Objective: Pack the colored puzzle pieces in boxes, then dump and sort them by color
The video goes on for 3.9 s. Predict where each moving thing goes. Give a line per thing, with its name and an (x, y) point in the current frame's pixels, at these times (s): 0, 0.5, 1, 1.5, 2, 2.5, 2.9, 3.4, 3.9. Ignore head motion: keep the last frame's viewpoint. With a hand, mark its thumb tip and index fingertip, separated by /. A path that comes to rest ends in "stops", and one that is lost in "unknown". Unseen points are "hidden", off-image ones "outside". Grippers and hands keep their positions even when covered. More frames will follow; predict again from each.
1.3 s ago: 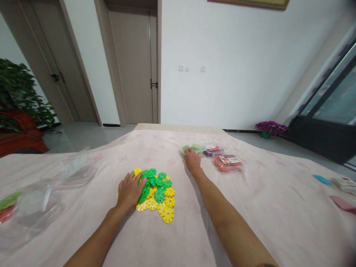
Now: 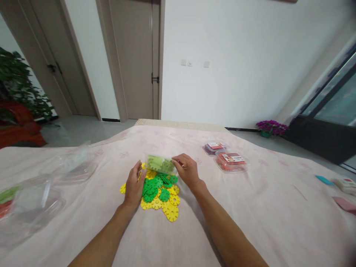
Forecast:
clear box for lime green pieces: (161, 165) (140, 170) (140, 171) (140, 171) (149, 170) (156, 172) (157, 173) (153, 172) (143, 174)
bunch of lime green puzzle pieces: (161, 165) (140, 172) (139, 173) (140, 173) (149, 172) (155, 174) (155, 173) (153, 173) (144, 172)
left hand: (145, 169)/(142, 161) (135, 164)/(135, 160) (136, 164)/(135, 158) (136, 165)/(137, 160) (155, 176)/(144, 161) (155, 180)/(159, 173) (155, 181)/(159, 174) (156, 183)/(148, 162) unknown
right hand: (173, 161)/(170, 162) (153, 174)/(151, 175) (153, 176)/(151, 174) (156, 176)/(152, 175) (159, 163)/(154, 158) (167, 163)/(165, 169) (171, 162)/(170, 166) (165, 170)/(161, 167) (157, 179)/(150, 170)

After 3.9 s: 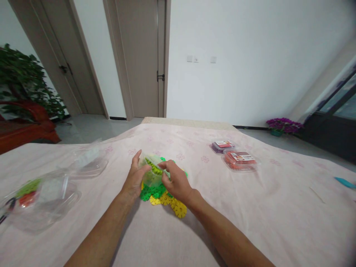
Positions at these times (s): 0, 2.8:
right hand: (166, 176)/(159, 167) (173, 165)/(164, 158)

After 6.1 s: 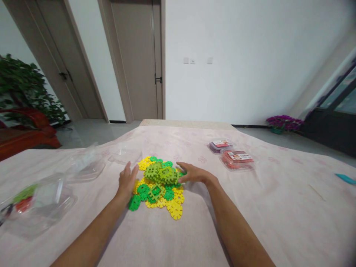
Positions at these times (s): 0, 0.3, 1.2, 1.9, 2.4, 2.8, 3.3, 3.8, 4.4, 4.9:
clear box for orange pieces: (238, 161) (238, 161) (239, 160) (184, 163) (183, 163) (173, 163) (161, 169) (151, 171) stops
clear labeled lid of orange box: (239, 156) (239, 156) (242, 156) (184, 158) (184, 158) (174, 158) (164, 163) (152, 163) (154, 159) (158, 160)
bunch of dark green puzzle pieces: (153, 192) (164, 194) (171, 191) stops
bunch of lime green puzzle pieces: (162, 174) (163, 174) (166, 171) (131, 175) stops
bunch of orange puzzle pieces: (237, 161) (237, 161) (240, 160) (184, 163) (183, 164) (172, 163) (159, 169) (148, 171) stops
left hand: (136, 166)/(131, 163) (157, 181)/(156, 168) (163, 187)/(167, 180) (149, 181)/(155, 175) (152, 181)/(155, 175) (156, 182)/(161, 177) (154, 168)/(162, 167) (154, 169)/(157, 165) (155, 167)/(152, 164) (158, 169)/(153, 164)
right hand: (179, 181)/(176, 163) (171, 184)/(167, 170) (230, 161)/(228, 156) (198, 148)/(195, 146) (201, 164)/(195, 154) (181, 163)/(182, 163) (169, 167)/(165, 160) (162, 169)/(156, 165) (169, 163)/(168, 165) (168, 170)/(158, 167)

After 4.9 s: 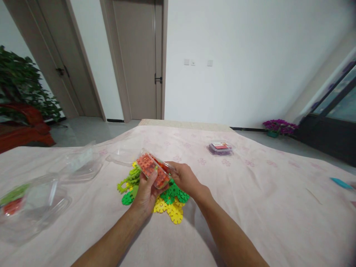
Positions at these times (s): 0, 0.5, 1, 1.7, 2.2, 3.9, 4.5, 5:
clear box for orange pieces: (154, 171) (156, 174) (156, 169) (161, 174) (162, 175) (106, 189) stops
clear labeled lid of orange box: (160, 162) (175, 157) (178, 157) (167, 162) (167, 163) (107, 184) stops
bunch of lime green puzzle pieces: (132, 178) (132, 178) (132, 178) (132, 178) (132, 178) (132, 178) (145, 172) (148, 169)
bunch of orange puzzle pieces: (153, 171) (159, 175) (171, 187) (171, 187) (171, 187) (163, 184) (170, 178) (179, 184)
left hand: (159, 171)/(153, 165) (158, 174)/(158, 167) (156, 176)/(143, 154) (147, 163)/(152, 155) (144, 163)/(154, 158) (86, 181)/(86, 176) (153, 189)/(155, 174) (163, 177)/(166, 170)
right hand: (169, 172)/(159, 168) (180, 163)/(176, 165) (183, 159)/(179, 157) (179, 160)/(181, 149) (182, 156)/(182, 153) (161, 179)/(156, 175) (208, 157)/(207, 149) (185, 158)/(185, 152)

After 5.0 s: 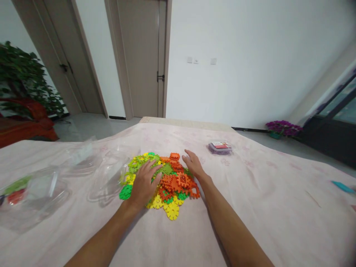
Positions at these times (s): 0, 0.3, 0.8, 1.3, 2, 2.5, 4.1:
clear box of purple pieces: (220, 148) (220, 148) (220, 148) (220, 148) (220, 148) (219, 149) (160, 168)
bunch of dark green puzzle pieces: (174, 197) (147, 194) (148, 199) (166, 174) (178, 179) (178, 179) hidden
bunch of lime green puzzle pieces: (146, 165) (151, 169) (156, 173) (165, 163) (157, 157) stops
bunch of orange puzzle pieces: (176, 180) (175, 184) (174, 186) (176, 190) (162, 185) stops
bunch of yellow puzzle pieces: (167, 206) (167, 206) (165, 205) (172, 213) (169, 212) stops
left hand: (161, 173)/(164, 166) (142, 177)/(141, 167) (157, 166)/(153, 159) (170, 207)/(172, 178) (139, 181)/(147, 162) (139, 180)/(148, 162) (156, 167)/(163, 165)
right hand: (184, 156)/(184, 150) (167, 168)/(164, 159) (167, 172)/(165, 161) (184, 204)/(180, 168) (206, 154)/(203, 147) (214, 150)/(212, 150) (161, 187)/(154, 172)

